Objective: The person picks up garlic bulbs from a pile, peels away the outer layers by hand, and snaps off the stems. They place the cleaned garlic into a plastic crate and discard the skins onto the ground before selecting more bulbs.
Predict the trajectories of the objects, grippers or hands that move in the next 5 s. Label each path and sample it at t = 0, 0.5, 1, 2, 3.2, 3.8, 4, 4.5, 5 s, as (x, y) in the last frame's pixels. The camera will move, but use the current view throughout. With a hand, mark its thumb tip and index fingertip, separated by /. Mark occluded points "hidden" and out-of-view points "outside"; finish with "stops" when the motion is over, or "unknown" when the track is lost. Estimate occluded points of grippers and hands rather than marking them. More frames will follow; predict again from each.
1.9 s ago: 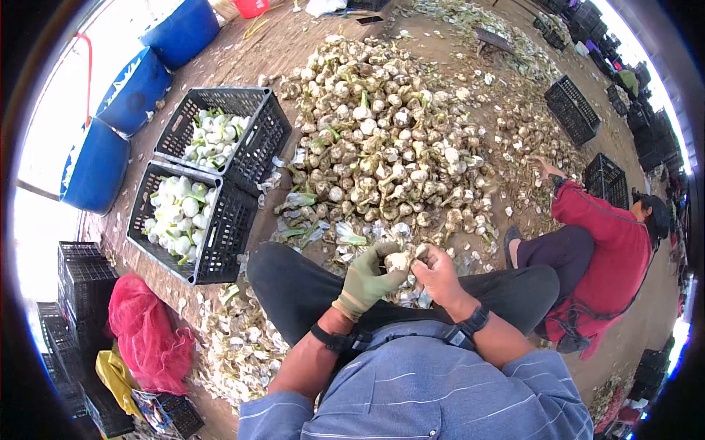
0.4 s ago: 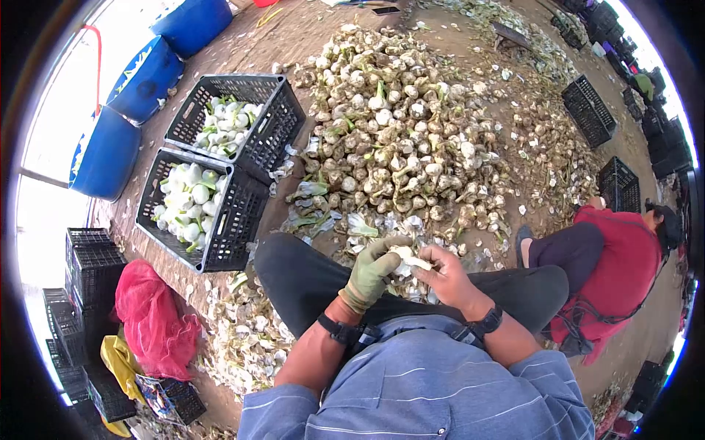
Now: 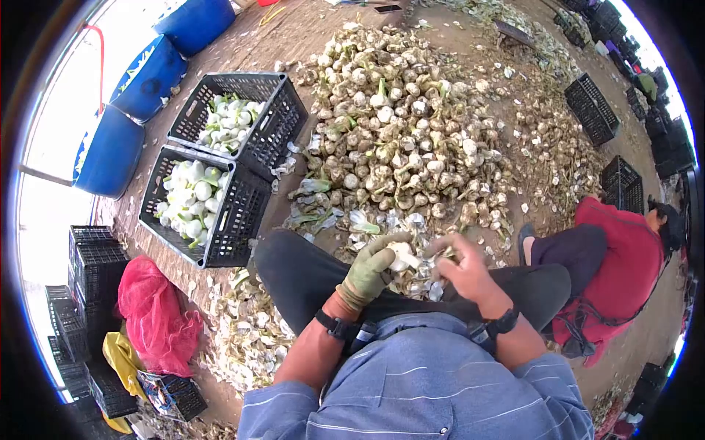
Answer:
garlic bulb: (400, 256) (408, 253) (401, 258) (410, 257) (406, 269) (406, 265) (401, 256) (390, 246) (306, 139)
left hand: (392, 250)/(407, 239) (399, 253)/(408, 238) (396, 261)/(406, 240) (407, 255)/(414, 242) (407, 275)/(413, 257) (406, 275)/(412, 237) (402, 269)/(402, 228) (396, 248)/(393, 230) (355, 231)/(360, 232)
right hand: (434, 261)/(434, 254) (416, 263)/(417, 253) (426, 244)/(429, 239) (426, 259)/(427, 251) (423, 269)/(429, 266) (439, 240)/(439, 242) (436, 250)/(437, 248) (403, 269)/(392, 235) (351, 148)/(353, 134)

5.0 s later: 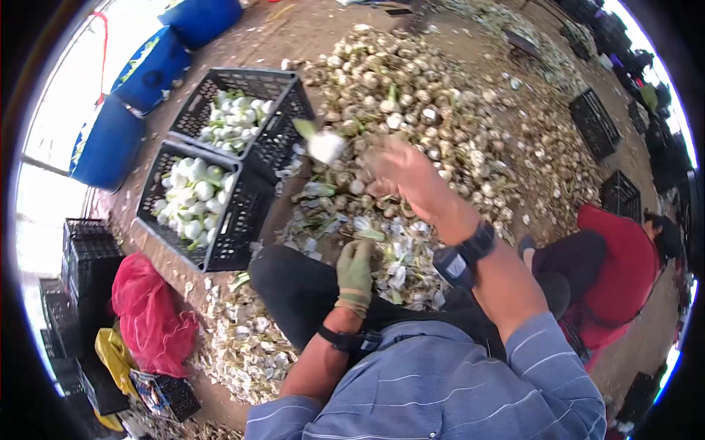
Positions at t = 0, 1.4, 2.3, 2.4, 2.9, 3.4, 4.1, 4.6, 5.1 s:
garlic bulb: hidden (418, 245) (412, 269) (415, 271) (410, 267) (418, 266) (417, 264) (414, 274) (414, 279)
left hand: (366, 242)/(371, 243) (427, 260)/(415, 228) (419, 290)/(417, 250) (420, 292)/(422, 253) (401, 271)/(415, 253) (413, 268)/(419, 249) (404, 253)/(417, 255) (411, 273)/(416, 258) (412, 277)/(421, 267)
right hand: (375, 160)/(373, 143) (432, 240)/(430, 234) (431, 262)/(422, 247) (435, 264)/(427, 249) (434, 262)/(432, 258) (444, 270)/(444, 249) (437, 266)/(435, 269) (434, 277)/(437, 269) (434, 278)/(437, 273)

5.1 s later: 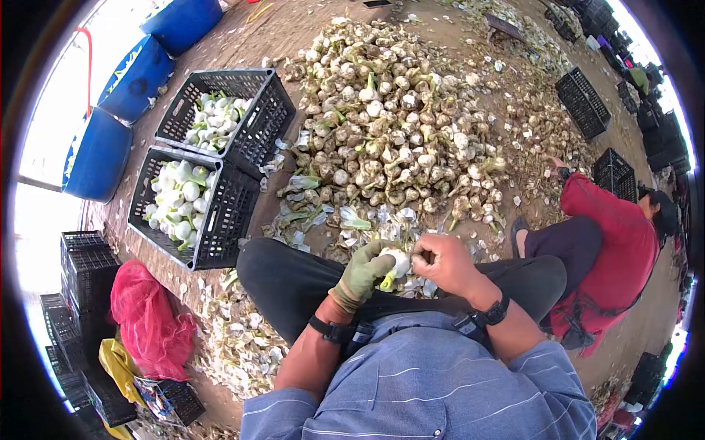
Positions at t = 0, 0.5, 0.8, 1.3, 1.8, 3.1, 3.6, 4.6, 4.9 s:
garlic bulb: (394, 262) (397, 261) (404, 259) (392, 245) (405, 240) (376, 242) (375, 239) hidden hidden
left hand: (392, 259)/(402, 250) (401, 268)/(403, 247) (393, 249)/(396, 247) (378, 241)/(390, 229) (354, 233)/(368, 239) (388, 253)/(368, 221) (387, 249)/(365, 218) (185, 205)/(210, 190) (306, 175)/(320, 175)
right hand: (416, 260)/(418, 255) (437, 242)/(436, 233) (410, 276)/(404, 241) (397, 262)/(400, 228) (418, 243)/(409, 229) (391, 249)/(397, 245) (408, 249)/(405, 242) (430, 242)/(428, 239) (471, 203)/(470, 203)

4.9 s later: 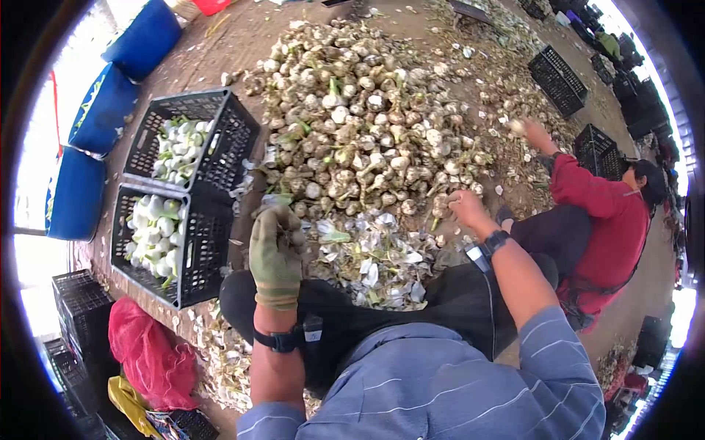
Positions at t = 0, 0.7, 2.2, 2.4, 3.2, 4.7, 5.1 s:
garlic bulb: hidden (429, 218) (393, 264) (387, 264) (394, 268) (371, 269) (380, 270)
left hand: (267, 212)/(282, 209) (350, 198)/(356, 199) (397, 278)/(392, 252) (385, 266)/(389, 247) (385, 271)/(393, 255) (359, 267)/(372, 251) (372, 277)/(378, 263)
right hand: (450, 205)/(449, 204) (428, 230)/(426, 223) (404, 263)/(400, 252) (398, 267)/(400, 254) (429, 255)/(419, 244) (433, 284)/(428, 283) (394, 275)/(396, 267)

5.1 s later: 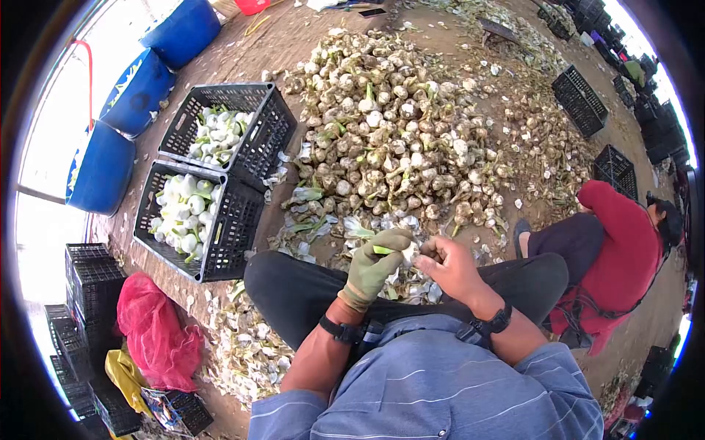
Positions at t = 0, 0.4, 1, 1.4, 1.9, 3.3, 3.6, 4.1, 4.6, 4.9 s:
garlic bulb: (407, 253) (407, 252) (408, 247) (310, 166) hidden hidden hidden hidden hidden hidden
garlic bulb: hidden hidden hidden hidden hidden (431, 246) (422, 245) (418, 239) (403, 244) (398, 247)
left hand: (399, 259)/(406, 245) (399, 256)/(406, 241) (399, 249)/(398, 233) (344, 231)/(345, 227) (357, 216)/(363, 212) (447, 262)/(439, 230) (434, 255)/(427, 232) (413, 236)/(420, 232) (386, 236)/(399, 236) (394, 256)/(399, 242)
right hand: (419, 259)/(421, 254) (423, 253)/(420, 254) (412, 247)/(408, 232) (331, 172)/(329, 158) (433, 181)/(433, 180) (433, 234)/(439, 236) (431, 235)/(428, 223) (428, 237)/(431, 223) (422, 241)/(424, 228) (446, 222)/(443, 231)

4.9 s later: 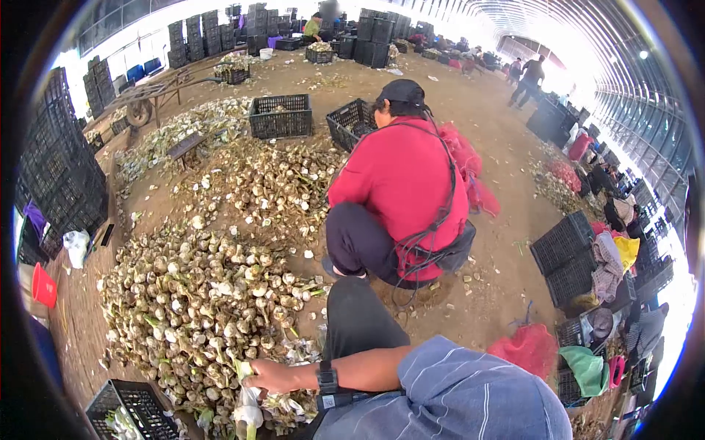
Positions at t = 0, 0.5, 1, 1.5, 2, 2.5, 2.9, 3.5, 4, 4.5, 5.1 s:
garlic bulb: (249, 417) (253, 411) (264, 416) (263, 417) (258, 416) (257, 415) (265, 417) (249, 410) (248, 413) (242, 412) (249, 411)
left hand: (260, 417)/(252, 408) (254, 412)/(251, 403) (245, 408)/(253, 399) (241, 411)/(261, 406) (245, 414)/(254, 403) (242, 414)/(253, 404) (250, 414)/(261, 407) (265, 416)/(232, 398) (258, 422)/(239, 403) (242, 422)/(242, 402) (251, 419)/(241, 397)
right hand: (241, 382)/(252, 382) (258, 405)/(245, 390) (262, 409)/(266, 401) (255, 397)/(255, 393) (261, 410)/(259, 403) (258, 409)/(256, 401) (258, 385)/(260, 380) (253, 401)/(246, 396) (258, 405)/(243, 401) (252, 411)/(252, 403) (253, 397)/(246, 386)

